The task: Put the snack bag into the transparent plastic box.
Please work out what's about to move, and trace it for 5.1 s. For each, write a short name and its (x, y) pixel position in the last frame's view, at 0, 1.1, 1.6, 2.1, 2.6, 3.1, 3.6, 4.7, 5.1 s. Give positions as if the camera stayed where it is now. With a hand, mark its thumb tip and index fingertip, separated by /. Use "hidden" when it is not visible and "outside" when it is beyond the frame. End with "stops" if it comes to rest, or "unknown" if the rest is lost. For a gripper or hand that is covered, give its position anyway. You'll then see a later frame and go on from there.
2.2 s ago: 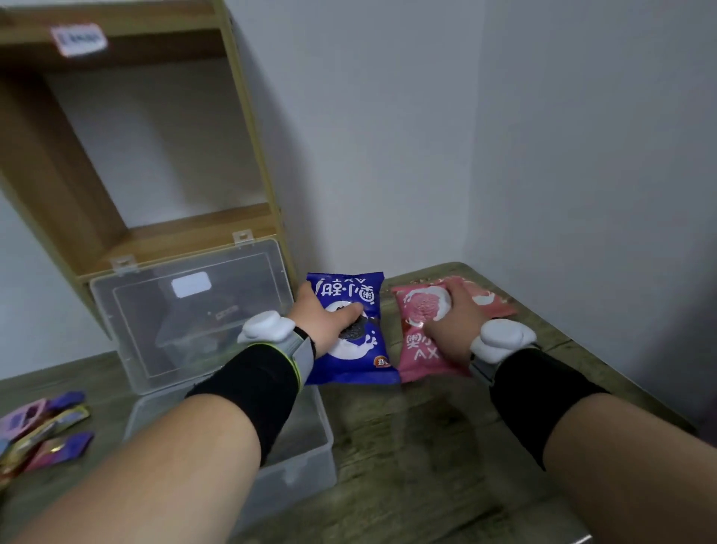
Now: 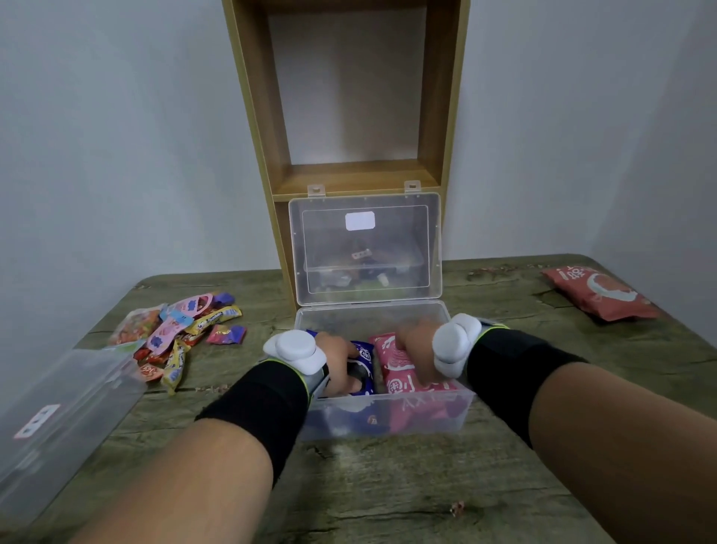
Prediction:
blue snack bag: (354, 381) hidden hidden (350, 409) stops
pink snack bag: (409, 379) hidden hidden hidden (420, 403) stops
coral red snack bag: (599, 292) (586, 284) (548, 314) (559, 305) (484, 276) (379, 352) (371, 365) stops
left hand: (356, 376)/(349, 372) (578, 259)/(560, 247) (557, 277)/(525, 269) (576, 284)/(525, 270) (461, 257)/(450, 263) (355, 323)/(339, 316) (356, 350)/(367, 331) (292, 216)/(281, 226) (251, 204)/(285, 223)
right hand: (412, 375)/(403, 348) (605, 282)/(626, 276) (580, 317)/(579, 295) (609, 279)/(611, 286) (513, 261)/(517, 273) (409, 329)/(424, 330) (388, 355)/(374, 333) (422, 243)/(465, 228) (468, 204)/(446, 228)

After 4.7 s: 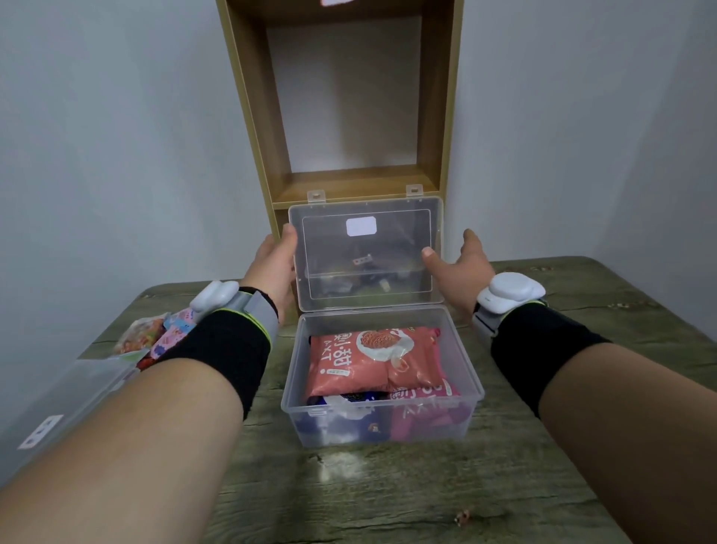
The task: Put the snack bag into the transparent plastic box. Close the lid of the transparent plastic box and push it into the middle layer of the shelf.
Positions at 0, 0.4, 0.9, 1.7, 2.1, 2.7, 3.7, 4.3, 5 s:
deep transparent plastic box: (381, 381) (384, 384) (383, 383) (377, 367) (374, 365) (371, 350) (353, 187) (357, 183) (357, 175)
left hand: (292, 224)/(282, 234) (250, 213)/(286, 231) (306, 302)/(315, 324) (340, 419)/(325, 357) (338, 406)/(297, 337) (327, 384)/(291, 341) (303, 142)/(270, 130) (339, 215)/(308, 161) (343, 196)/(320, 147)
right hand: (423, 249)/(466, 232) (467, 209)/(447, 233) (430, 296)/(420, 330) (431, 407)/(428, 364) (416, 405)/(447, 327) (424, 376)/(461, 324) (393, 140)/(431, 111) (370, 202)/(398, 144) (360, 182)/(385, 134)

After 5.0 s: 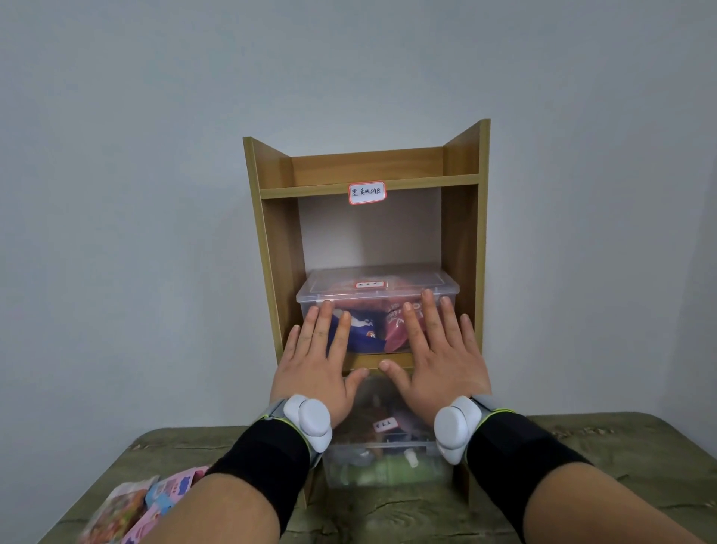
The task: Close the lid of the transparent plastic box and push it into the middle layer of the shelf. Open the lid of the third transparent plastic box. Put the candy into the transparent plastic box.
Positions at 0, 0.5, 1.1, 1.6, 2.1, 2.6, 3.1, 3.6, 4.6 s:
deep transparent plastic box: (378, 310) (359, 297) stops
bag of colorful gummy candy: (117, 514) (117, 514) (117, 514) (117, 514) (117, 514) (117, 514) (117, 514) (110, 523) outside
left hand: (364, 365)/(341, 311) (246, 452)/(222, 394) outside outside outside outside outside outside outside
right hand: (383, 355)/(410, 301) (304, 426)/(328, 357) outside outside outside outside (105, 532)/(108, 537) (108, 539)/(126, 515) outside

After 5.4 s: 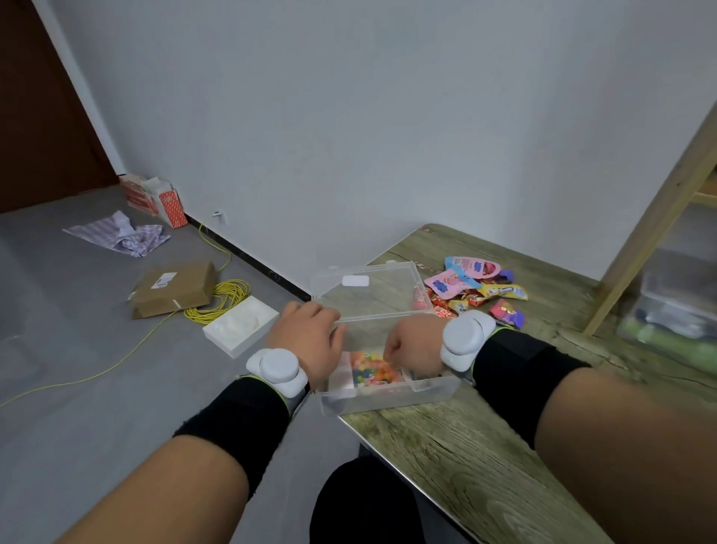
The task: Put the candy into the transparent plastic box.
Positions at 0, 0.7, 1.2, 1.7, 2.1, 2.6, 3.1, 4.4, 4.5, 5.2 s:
bag of colorful gummy candy: (375, 369) (398, 374) (398, 374) (398, 374) (398, 374) hidden hidden hidden hidden hidden
pink and blue candy pouch: (450, 282) (450, 282) (459, 287) (457, 246) (392, 309) (372, 369) (362, 375) stops
pink cartoon candy pouch with rounded end: (474, 267) (474, 267) (464, 257) (507, 243) (453, 295) (419, 360) (408, 369) stops
bunch of red wrapped candies: (443, 305) (443, 305) (443, 305) (443, 305) (443, 305) (443, 305) (443, 305) (470, 292) (480, 301) (583, 399)
yellow wrapped candy: (501, 290) (501, 290) (501, 290) (501, 290) (501, 290) (501, 290) (501, 290) (507, 306) (516, 320) (672, 460)
left hand: (340, 323)/(336, 315) (459, 268)/(450, 266) (457, 282)/(452, 276) (455, 243)/(442, 249) (382, 300)/(376, 310) (339, 336)/(344, 332) (368, 348)/(372, 333) (481, 298)/(468, 285) (485, 307)/(476, 295) (557, 350)/(562, 331)
right hand: (393, 348)/(398, 358) (498, 245)/(485, 237) (476, 264)/(476, 268) (510, 229)/(515, 242) (458, 288)/(461, 290) (433, 323)/(425, 308) (415, 335)/(399, 328) (477, 279)/(462, 274) (487, 288)/(471, 282) (624, 366)/(608, 348)

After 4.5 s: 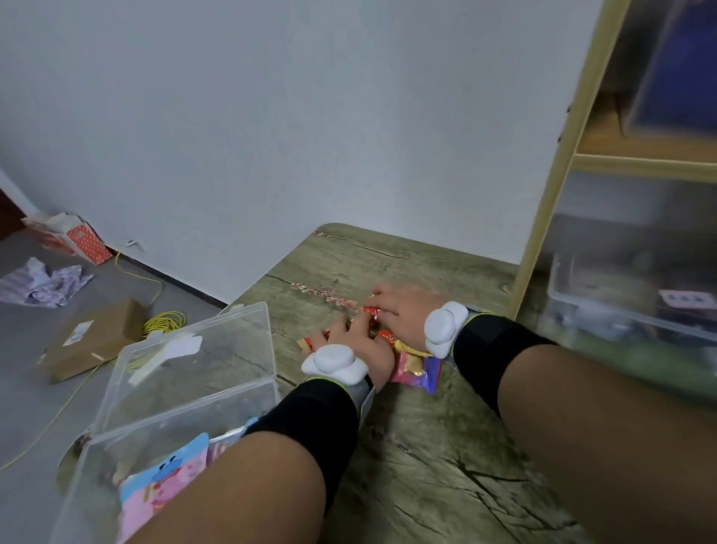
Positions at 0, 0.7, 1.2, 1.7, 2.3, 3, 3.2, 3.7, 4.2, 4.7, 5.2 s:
bunch of red wrapped candies: (376, 323) (489, 465) (501, 462) (533, 417) (391, 383) (197, 466) (216, 473) stops
yellow wrapped candy: (412, 349) outside outside outside outside outside outside outside outside outside (598, 513)
pink and purple wrapped candy: (416, 371) (416, 371) (416, 371) (416, 371) (416, 371) (416, 371) (416, 371) (416, 371) (416, 371) (515, 514) (537, 484)
left hand: (374, 337)/(369, 318) (442, 407)/(450, 373) (490, 492)/(477, 426) (456, 397)/(453, 385) (291, 373)/(295, 392) (154, 398)/(172, 388) (165, 421)/(194, 411) (180, 398)/(198, 380) outside/(486, 458) (501, 481)/(534, 424) (550, 471)/(543, 453)
right hand: (378, 307)/(364, 299) (532, 416)/(516, 382) (513, 501)/(496, 431) (516, 441)/(523, 410) (368, 404)/(383, 395) (171, 404)/(192, 379) (212, 418)/(199, 410) (274, 396)/(248, 381) (590, 493)/(562, 411) outside/(565, 474) outside/(612, 494)

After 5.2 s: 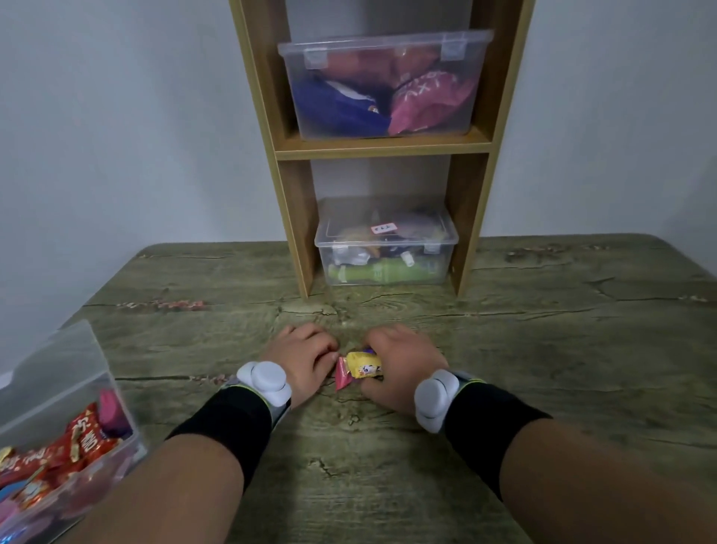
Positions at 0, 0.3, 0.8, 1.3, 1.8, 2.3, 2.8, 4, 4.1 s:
shallow transparent plastic box: (58, 454) (58, 454) (58, 454) (58, 454) (58, 454) (58, 454) (58, 454) (23, 498) (10, 500)
yellow wrapped candy: (363, 363) (358, 360) (358, 357) (201, 331) (38, 405) (33, 424) (27, 444) outside outside
pink and purple wrapped candy: (343, 372) (339, 371) (340, 369) (134, 364) outside outside stops
left hand: (335, 353)/(335, 348) (332, 349)/(315, 359) (309, 359)/(285, 384) (54, 328)/(52, 379) outside outside outside outside outside
right hand: (361, 377)/(366, 348) (352, 374)/(358, 342) (351, 370)/(356, 346) (175, 356)/(193, 346) (12, 443)/(9, 416) (19, 426)/(44, 406) (2, 418)/(4, 409) outside/(7, 425) (19, 387)/(41, 355)

